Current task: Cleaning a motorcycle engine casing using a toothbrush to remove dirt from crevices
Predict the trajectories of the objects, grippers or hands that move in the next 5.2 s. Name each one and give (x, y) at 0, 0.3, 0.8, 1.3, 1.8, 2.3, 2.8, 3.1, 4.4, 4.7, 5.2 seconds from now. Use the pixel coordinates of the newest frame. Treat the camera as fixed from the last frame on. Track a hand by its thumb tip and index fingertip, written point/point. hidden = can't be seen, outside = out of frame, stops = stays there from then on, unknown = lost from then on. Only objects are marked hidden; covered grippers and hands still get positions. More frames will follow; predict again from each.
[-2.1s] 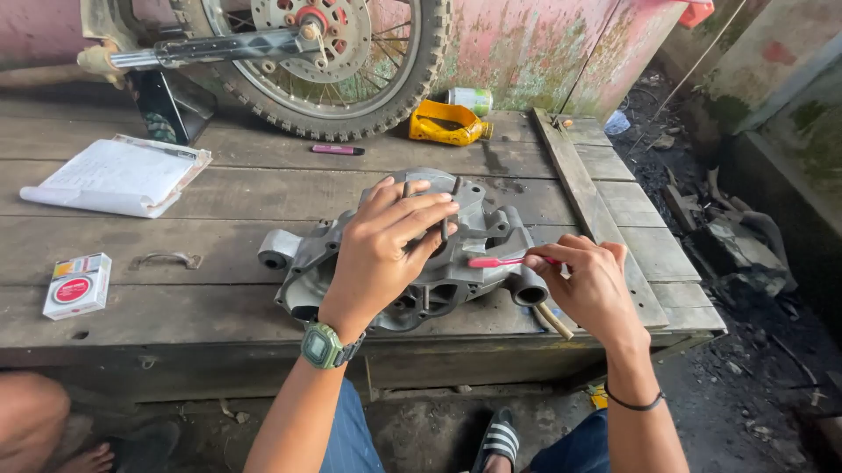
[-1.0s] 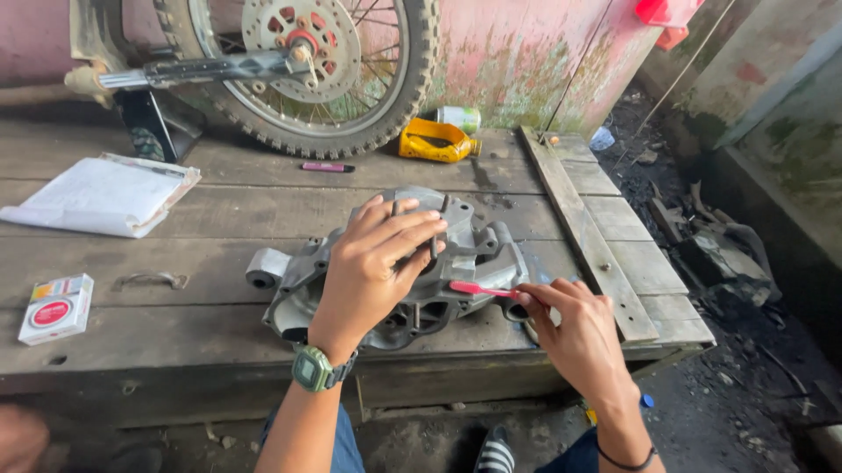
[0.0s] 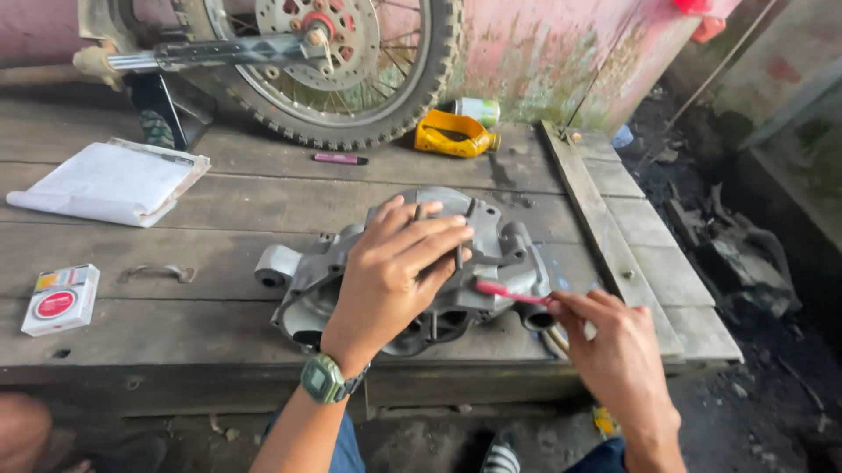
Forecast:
pink toothbrush: (529, 298) (543, 300) (534, 332) (527, 322) (515, 310) (518, 318) (523, 337) (515, 327) (513, 312) (512, 308) (525, 314)
right hand: (553, 307)/(548, 297) (563, 312)/(557, 301) (553, 349)/(548, 349) (546, 341)/(542, 341) (532, 323)/(533, 327) (535, 334)/(532, 334) (537, 357)/(537, 357) (531, 348)/(528, 345) (527, 327)/(525, 330) (523, 322)/(525, 327) (537, 330)/(536, 325)

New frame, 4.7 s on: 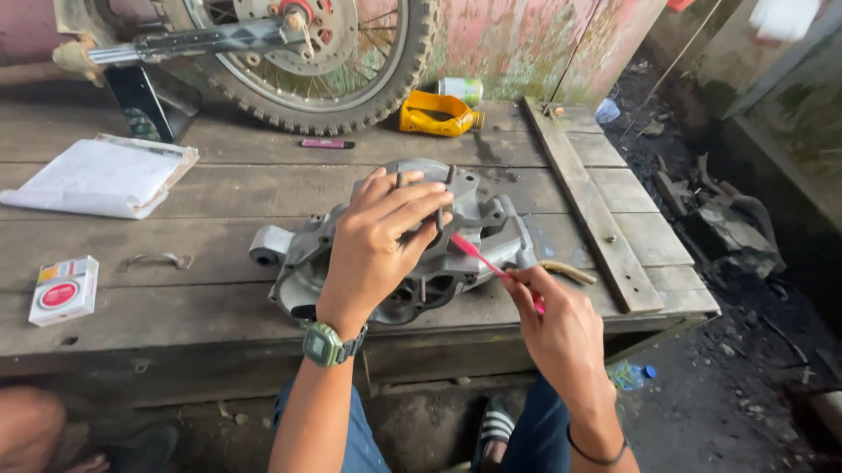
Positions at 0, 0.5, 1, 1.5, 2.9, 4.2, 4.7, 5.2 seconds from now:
pink toothbrush: (497, 272) (511, 278) (517, 293) (496, 274) (496, 301) (491, 264) (487, 260) (495, 255)
left hand: (443, 218)/(449, 195) (444, 221)/(449, 195) (440, 216)/(452, 199) (446, 213)/(451, 199) (449, 179)/(443, 141) (418, 187)/(449, 176) stops
right hand: (507, 284)/(511, 290) (522, 291)/(522, 289) (529, 308)/(527, 306) (509, 287)/(510, 291) (509, 335)/(503, 295) (496, 265)/(511, 277) (495, 263)/(499, 258) (504, 254)/(505, 249)

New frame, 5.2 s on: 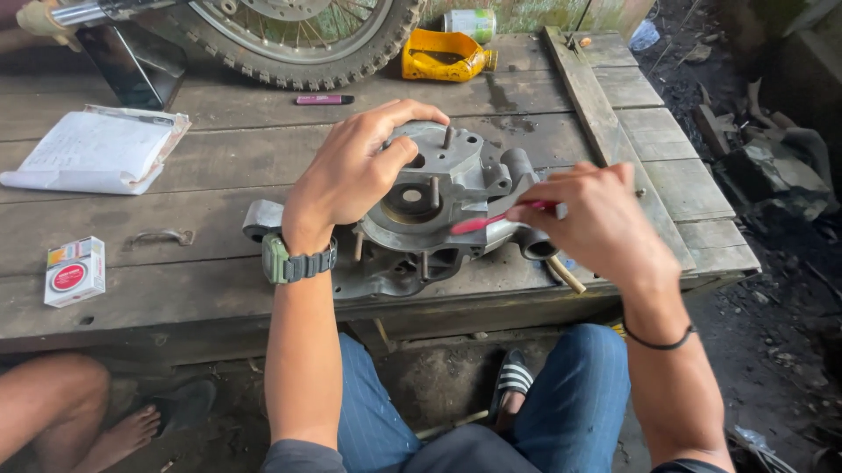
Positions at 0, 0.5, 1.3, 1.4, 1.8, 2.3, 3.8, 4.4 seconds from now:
pink toothbrush: (501, 217) (510, 210) (497, 216) (504, 208) (522, 199) (516, 200) (522, 185) (530, 181)
left hand: (408, 148)/(445, 130) (408, 146)/(448, 129) (408, 159)/(461, 127) (409, 161)/(461, 129) (404, 160)/(456, 129) (409, 163)/(460, 129) (413, 138)/(453, 118) (410, 146)/(458, 116)
right hand: (511, 216)/(514, 209) (519, 213)/(528, 205) (501, 217)/(513, 211) (516, 208)/(528, 195) (519, 203)/(534, 188) (517, 199)/(522, 193) (530, 185)/(531, 174) (539, 183)/(532, 169)

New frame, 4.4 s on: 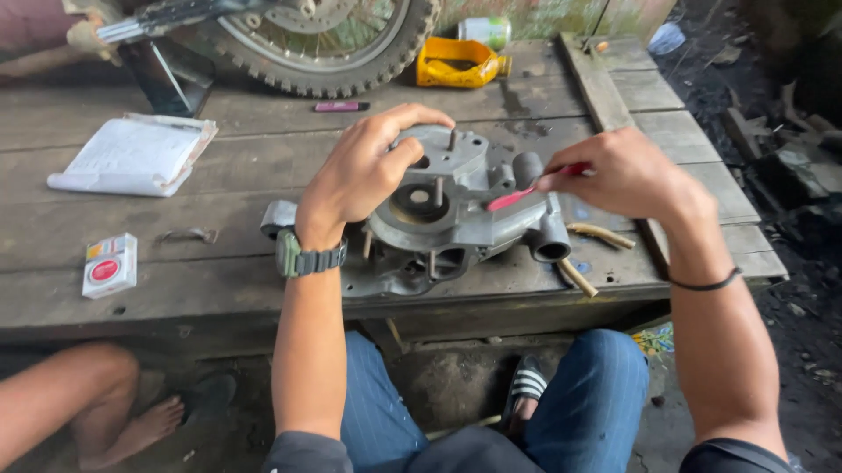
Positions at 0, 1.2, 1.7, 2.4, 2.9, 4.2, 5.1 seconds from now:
pink toothbrush: (534, 188) (520, 203) (529, 191) stops
left hand: (411, 153)/(458, 124) (411, 155)/(465, 128) (409, 151)/(466, 122) (410, 152)/(462, 122) (422, 141)/(462, 132) (483, 186)/(470, 128) (473, 165)/(469, 138)
right hand: (543, 189)/(537, 176) (521, 205)/(521, 198) (535, 188)/(535, 183) (523, 195)/(526, 190) (524, 195)/(535, 186) (523, 192)/(547, 190) (530, 188)/(546, 184)

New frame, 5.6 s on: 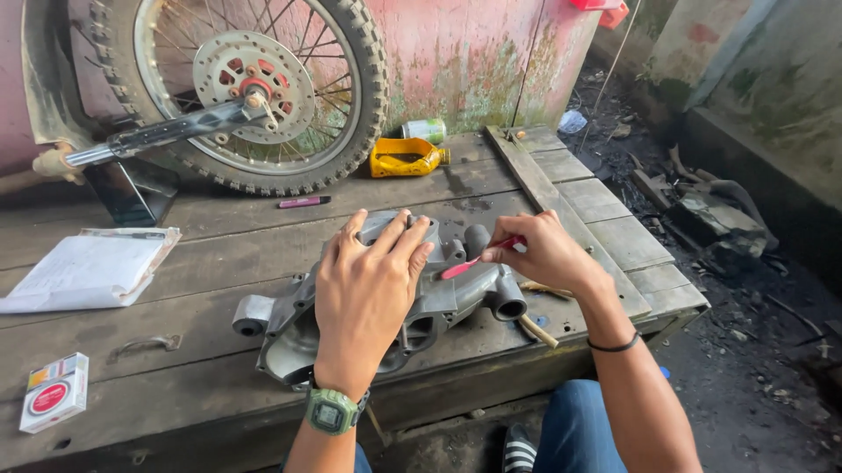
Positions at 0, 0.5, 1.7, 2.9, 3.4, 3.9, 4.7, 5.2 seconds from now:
pink toothbrush: (480, 258) (471, 261) (460, 270) (483, 262) (470, 266) (466, 269) (470, 270) (477, 269)
right hand: (483, 258)/(498, 253) (477, 260)/(486, 250) (461, 270)/(479, 264) (480, 262)/(494, 258) (468, 268)/(485, 260) (465, 272)/(484, 264) (467, 270)/(485, 268) (476, 269)/(497, 278)

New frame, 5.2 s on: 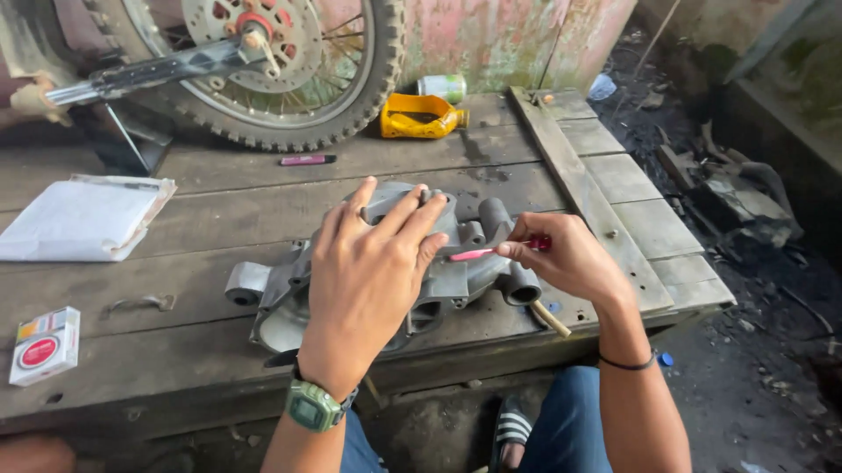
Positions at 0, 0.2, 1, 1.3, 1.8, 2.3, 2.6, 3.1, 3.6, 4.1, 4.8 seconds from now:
pink toothbrush: (496, 250) (494, 248) (501, 247) (505, 244) (488, 253) (485, 290) (463, 295) (453, 281) (467, 290) (479, 307) (456, 288)
left hand: (443, 235)/(440, 199) (442, 232)/(439, 197) (442, 234)/(438, 197) (441, 233)/(437, 196) (443, 238)/(439, 199) (439, 238)/(439, 196) (441, 237)/(437, 197) (439, 237)/(436, 196) (437, 228)/(421, 142) (406, 205)/(426, 184) (390, 202)/(433, 195)
right hand: (495, 249)/(518, 261) (495, 248)/(519, 251) (502, 247)/(529, 248) (506, 243)/(532, 249) (490, 255)/(512, 254) (512, 319)/(494, 288) (511, 362)/(469, 291) (483, 333)/(463, 272) (494, 337)/(478, 283) (501, 357)/(490, 301) (469, 334)/(462, 283)

